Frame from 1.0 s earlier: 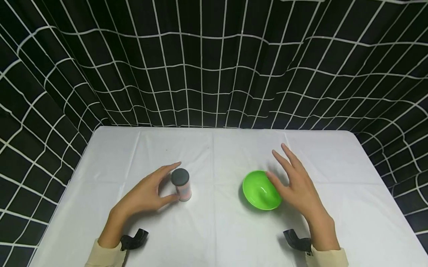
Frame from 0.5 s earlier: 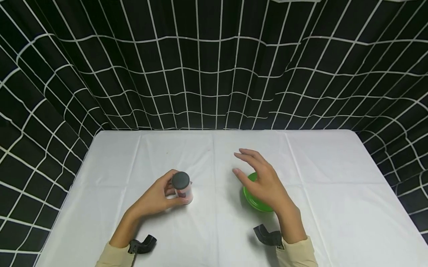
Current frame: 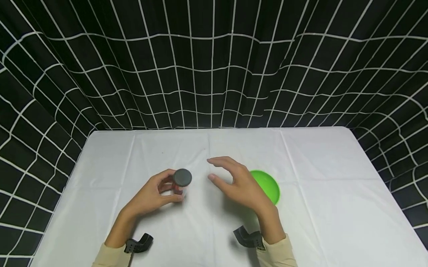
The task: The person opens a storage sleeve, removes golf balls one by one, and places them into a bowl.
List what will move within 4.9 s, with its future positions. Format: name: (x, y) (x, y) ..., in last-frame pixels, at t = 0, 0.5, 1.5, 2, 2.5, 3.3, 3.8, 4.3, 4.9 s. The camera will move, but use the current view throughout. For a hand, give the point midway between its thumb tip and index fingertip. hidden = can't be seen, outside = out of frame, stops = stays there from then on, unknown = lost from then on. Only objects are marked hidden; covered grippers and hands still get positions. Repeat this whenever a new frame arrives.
clear plastic storage tube: (179, 185) (182, 180) (181, 186) (179, 184) (179, 183) (180, 183) (176, 181) (174, 178) (173, 176)
dark gray tube cap: (183, 177) (202, 177) (202, 186) (199, 183) (200, 184) (201, 182) (207, 176) (208, 179) (206, 190)
orange golf ball: hidden (192, 178) (192, 186) (190, 183) (190, 184) (191, 183) (187, 180) (185, 175) (184, 174)
blue golf ball: hidden (180, 180) (179, 186) (176, 183) (176, 183) (177, 184) (172, 181) (171, 178) (170, 177)
orange golf ball: hidden (170, 184) (167, 188) (164, 185) (164, 186) (166, 186) (160, 183) (158, 181) (157, 180)
left hand: (196, 183) (201, 178) (199, 182) (196, 181) (196, 181) (197, 181) (192, 178) (191, 175) (189, 174)
right hand: (218, 166) (210, 173) (209, 184) (206, 181) (207, 181) (208, 179) (214, 173) (215, 177) (215, 188)

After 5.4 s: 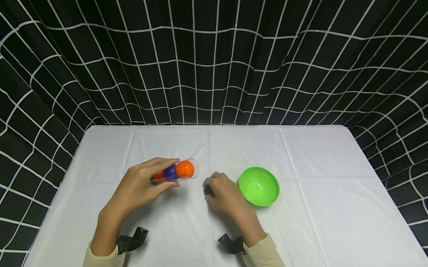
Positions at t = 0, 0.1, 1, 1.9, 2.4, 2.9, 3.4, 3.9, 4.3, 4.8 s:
orange golf ball: (185, 170) (185, 170) (186, 171) (185, 169) (199, 171) (209, 166) (232, 166) (251, 171) (256, 174) (256, 178)
blue golf ball: (171, 173) (171, 173) (170, 171) (168, 169) (181, 169) (169, 170) stops
orange golf ball: (158, 176) (158, 176) (156, 174) (153, 165) (164, 168) (154, 170) (155, 173) stops
right hand: (217, 186) (218, 186) (212, 170) (208, 168) (209, 167) (219, 165) (239, 164) (256, 168) (260, 171) (260, 175)

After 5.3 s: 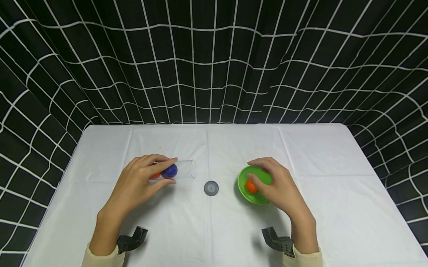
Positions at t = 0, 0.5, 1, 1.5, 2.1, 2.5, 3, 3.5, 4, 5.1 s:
blue golf ball: (169, 171) (172, 172) (176, 174) (178, 172) (199, 174) (202, 175) (209, 171) (236, 164) (249, 166) (253, 174)
orange golf ball: (155, 175) (158, 175) (162, 169) (160, 168) (182, 173) (185, 174) (187, 171) (157, 174) stops
right hand: (254, 167) (237, 166) (222, 168) (214, 170) (212, 171) (212, 172) (218, 167) (243, 161) (254, 164) (255, 171)

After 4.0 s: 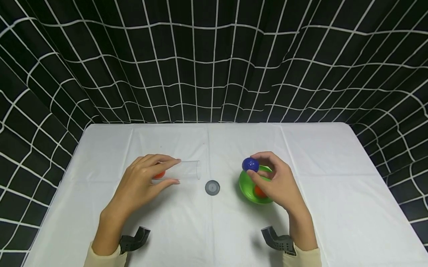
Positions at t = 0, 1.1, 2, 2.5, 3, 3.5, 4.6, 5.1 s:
blue golf ball: (250, 165) (254, 174) (252, 179) stops
orange golf ball: (158, 174) (158, 174) (160, 173) (160, 168) (158, 167) (158, 166) (203, 172) (210, 170)
right hand: (256, 163) (256, 170) (244, 167) (226, 166) (215, 169) (214, 169) (213, 168) (219, 165)

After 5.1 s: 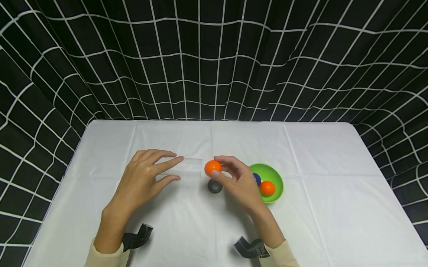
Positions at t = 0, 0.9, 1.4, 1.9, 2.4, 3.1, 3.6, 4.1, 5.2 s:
orange golf ball: (213, 168) (246, 167) (254, 176) (256, 181) (253, 187) (256, 191) stops
right hand: (223, 163) (250, 164) (257, 174) (257, 178) (256, 178) (260, 169) (259, 169) (264, 168) (267, 163)

